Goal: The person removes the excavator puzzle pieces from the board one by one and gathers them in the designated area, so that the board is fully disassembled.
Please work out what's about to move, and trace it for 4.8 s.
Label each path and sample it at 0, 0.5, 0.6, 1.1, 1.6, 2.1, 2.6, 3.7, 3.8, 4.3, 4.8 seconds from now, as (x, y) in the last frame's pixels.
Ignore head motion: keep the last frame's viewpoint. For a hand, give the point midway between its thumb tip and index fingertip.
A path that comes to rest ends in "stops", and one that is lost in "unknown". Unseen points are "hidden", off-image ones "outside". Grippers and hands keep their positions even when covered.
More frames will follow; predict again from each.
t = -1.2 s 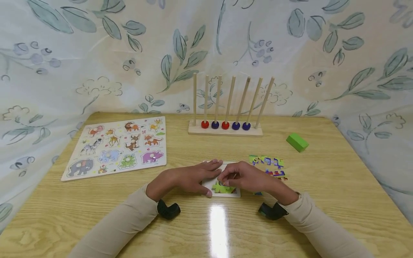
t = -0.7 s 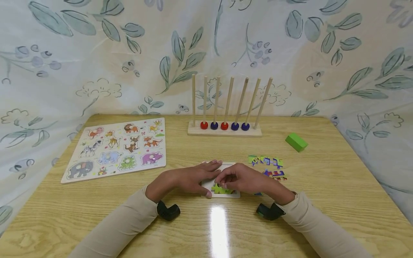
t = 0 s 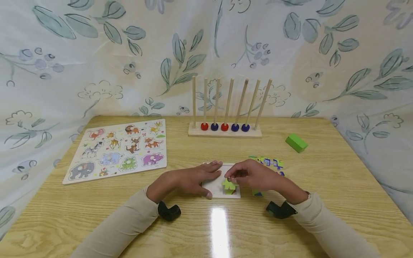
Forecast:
green jigsaw piece with tabs: (228, 185) (243, 183) (245, 184) (259, 183) (267, 186) (271, 191) stops
right hand: (231, 180) (244, 180) (246, 179) (261, 179) (269, 182) (273, 187) (273, 185) (245, 178) (243, 178) (235, 181) (232, 183)

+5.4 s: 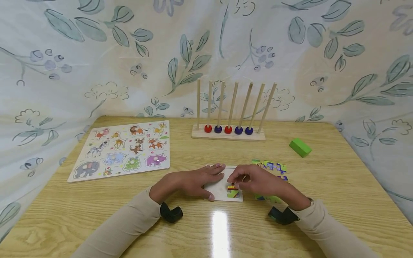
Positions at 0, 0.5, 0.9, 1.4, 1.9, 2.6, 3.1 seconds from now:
green and orange corner jigsaw piece: (233, 191) (232, 191) (236, 191) (245, 189) (260, 187) (279, 190) (290, 195)
right hand: (234, 185) (234, 192) (238, 189) (245, 184) (260, 182) (279, 182) (290, 188)

